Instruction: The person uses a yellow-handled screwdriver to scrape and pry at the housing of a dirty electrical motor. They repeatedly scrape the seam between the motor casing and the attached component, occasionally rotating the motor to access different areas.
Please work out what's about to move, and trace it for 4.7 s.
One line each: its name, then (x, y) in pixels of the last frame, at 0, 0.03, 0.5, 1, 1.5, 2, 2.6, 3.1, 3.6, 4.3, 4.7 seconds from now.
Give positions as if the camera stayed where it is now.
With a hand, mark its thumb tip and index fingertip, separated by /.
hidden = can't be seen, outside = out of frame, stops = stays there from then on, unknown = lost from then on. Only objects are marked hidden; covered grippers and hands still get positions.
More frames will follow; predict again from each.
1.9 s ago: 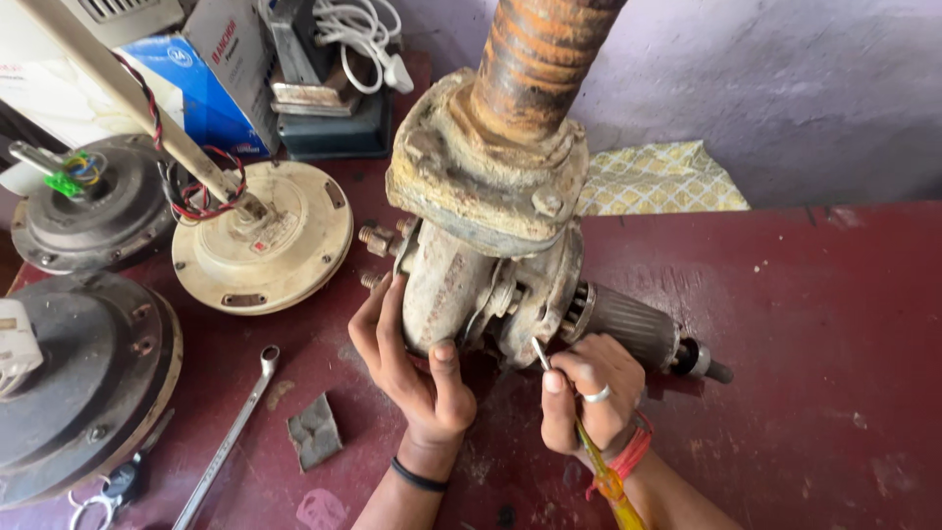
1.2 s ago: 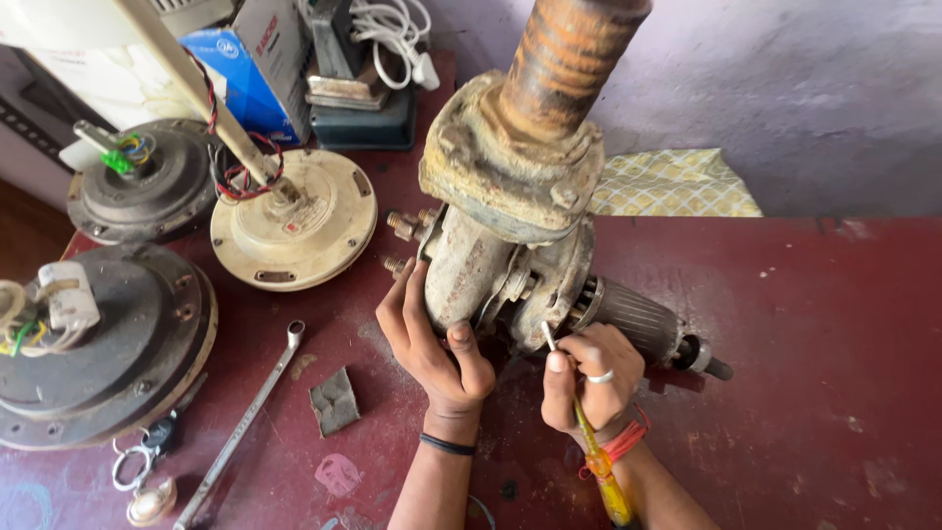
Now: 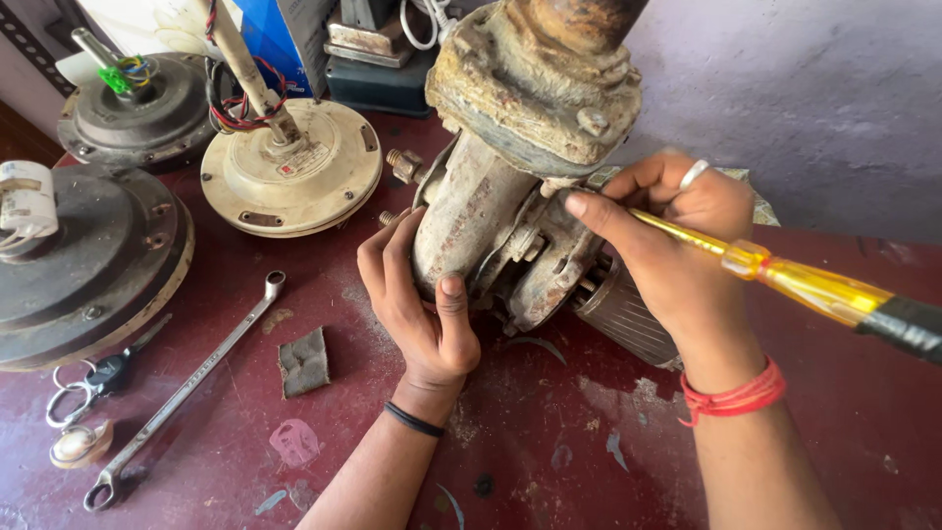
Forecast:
yellow-handled screwdriver: (751, 262) (751, 262) (751, 257) (737, 247) (727, 290) (719, 274) (714, 303) (724, 303) (718, 299) (693, 328) (720, 325)
right hand: (580, 199)/(604, 200) (580, 200)/(603, 200) (601, 193)/(609, 199) (573, 192)/(586, 188) (579, 219)/(568, 212) (571, 211)/(581, 211) (580, 222)/(590, 227) (583, 228)/(592, 234) (579, 216)/(589, 235) (567, 231)/(588, 249) (575, 234)/(592, 257)

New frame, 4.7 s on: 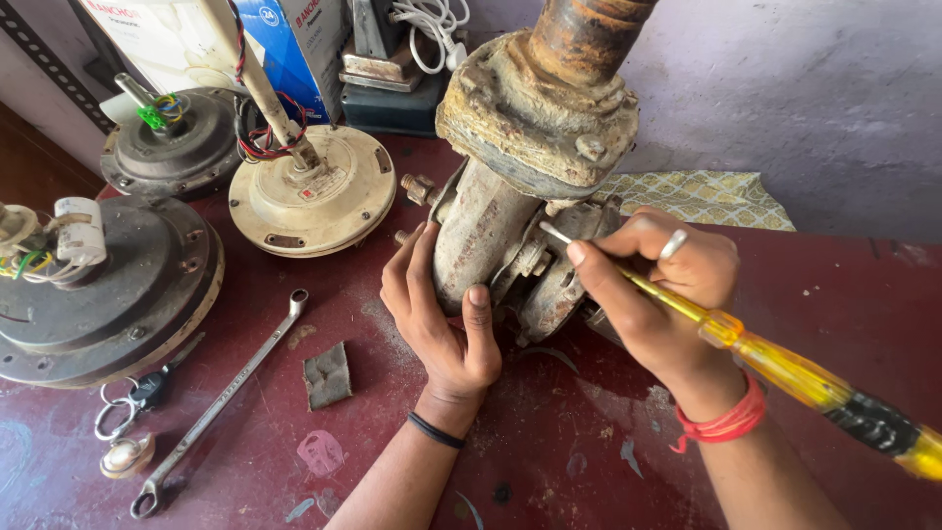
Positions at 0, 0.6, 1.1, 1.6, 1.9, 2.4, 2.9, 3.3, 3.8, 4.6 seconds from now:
yellow-handled screwdriver: (724, 331) (691, 354) (703, 349) (731, 311) (729, 298) (718, 308) (733, 294) (736, 294) (741, 285) (743, 281)
right hand: (581, 247)/(598, 269) (574, 244)/(590, 263) (571, 247)/(594, 266) (573, 249)/(589, 269) (585, 241)/(597, 262) (582, 236)/(594, 257) (579, 243)/(588, 252) (579, 250)/(586, 258) (577, 246)/(589, 257) (580, 247)/(588, 237)

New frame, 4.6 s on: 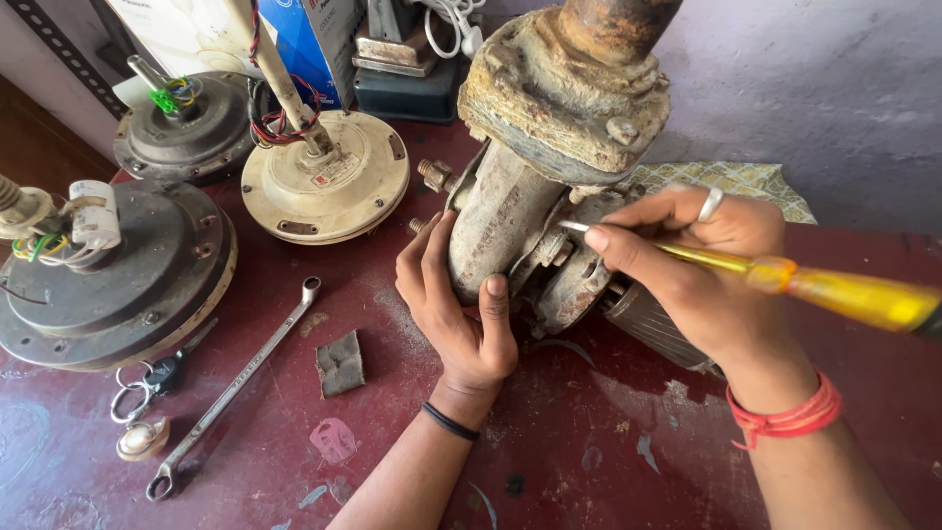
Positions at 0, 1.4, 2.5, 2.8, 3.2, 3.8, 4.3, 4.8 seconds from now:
yellow-handled screwdriver: (773, 275) (756, 294) (745, 295) (729, 296) (732, 321) (742, 292) (711, 271) (729, 248)
right hand: (599, 237)/(608, 227) (597, 241)/(602, 247) (611, 214)/(621, 222) (611, 213)/(619, 225) (593, 223)/(602, 239) (615, 212)/(624, 231) (611, 194)/(615, 204) (612, 189)/(618, 203)

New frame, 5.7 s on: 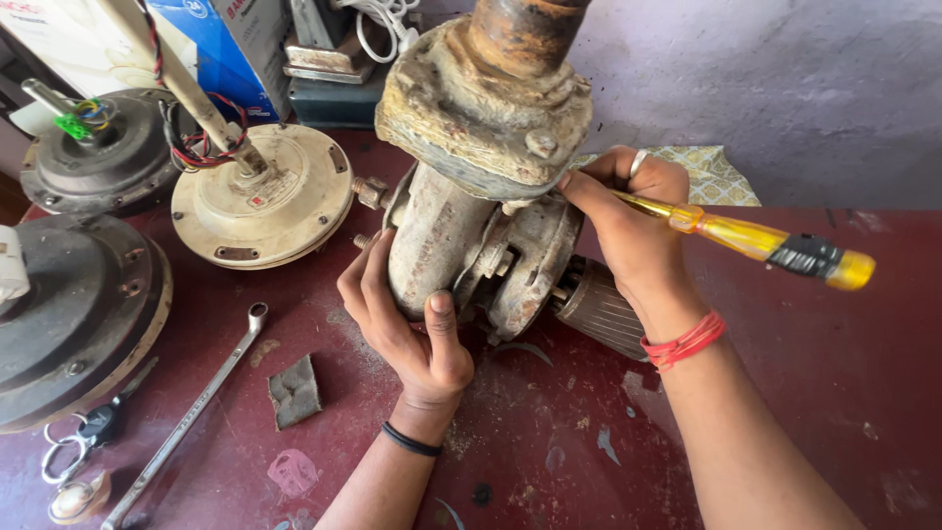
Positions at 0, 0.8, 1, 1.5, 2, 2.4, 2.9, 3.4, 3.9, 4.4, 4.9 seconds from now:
yellow-handled screwdriver: (689, 219) (694, 234) (708, 218) (702, 227) (714, 222) (693, 218) (680, 215) (686, 212) (697, 222) (693, 229) (730, 224)
right hand: (563, 181)/(574, 194) (562, 194)/(575, 205) (563, 195)/(580, 204) (557, 190)/(574, 200) (566, 184)/(578, 191) (561, 191)/(569, 189) (559, 181)/(567, 180) (559, 181)/(565, 181) (557, 191)/(564, 191) (557, 192)/(564, 191) (612, 162)/(625, 187)

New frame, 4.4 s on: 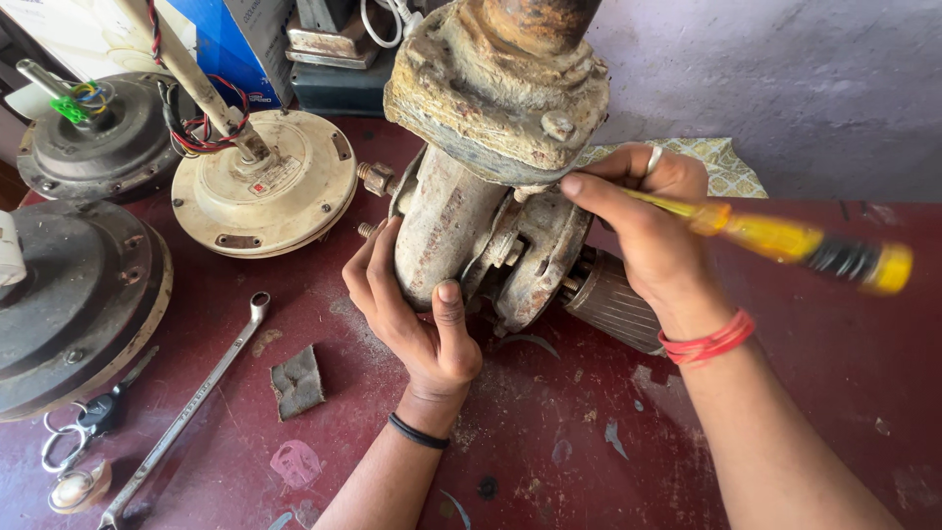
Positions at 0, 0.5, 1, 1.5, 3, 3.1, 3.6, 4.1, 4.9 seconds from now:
yellow-handled screwdriver: (714, 221) (753, 216) (764, 228) (716, 218) (707, 219) (700, 208) (729, 196) (705, 208) (716, 241)
right hand: (572, 182)/(579, 181) (629, 151)/(643, 177) (636, 158)/(646, 173) (585, 176)/(595, 164) (582, 173)/(582, 175) (584, 168)/(584, 170) (597, 168)/(599, 170) (585, 167)/(588, 168) (571, 205)/(586, 219)

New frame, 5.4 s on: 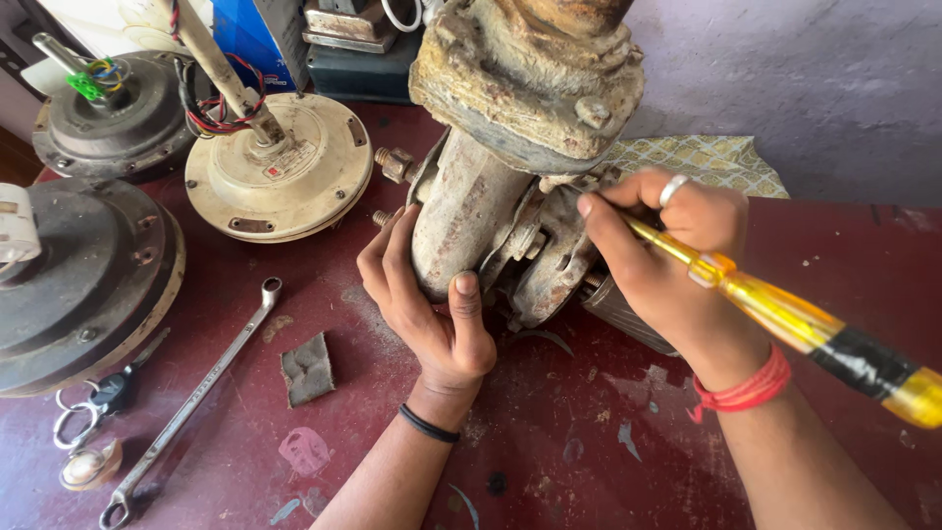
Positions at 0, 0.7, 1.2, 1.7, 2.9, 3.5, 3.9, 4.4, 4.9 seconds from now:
yellow-handled screwdriver: (717, 272) (664, 321) (665, 317) (717, 296) (779, 168) (785, 180) (779, 166) (767, 228) (730, 301)
right hand: (584, 200)/(592, 213) (559, 217)/(577, 227) (563, 221)/(582, 234) (582, 204)/(595, 211) (610, 161)/(618, 168) (634, 171)/(650, 187) (619, 171)/(626, 165) (636, 205)/(632, 199) (611, 222)/(609, 224)

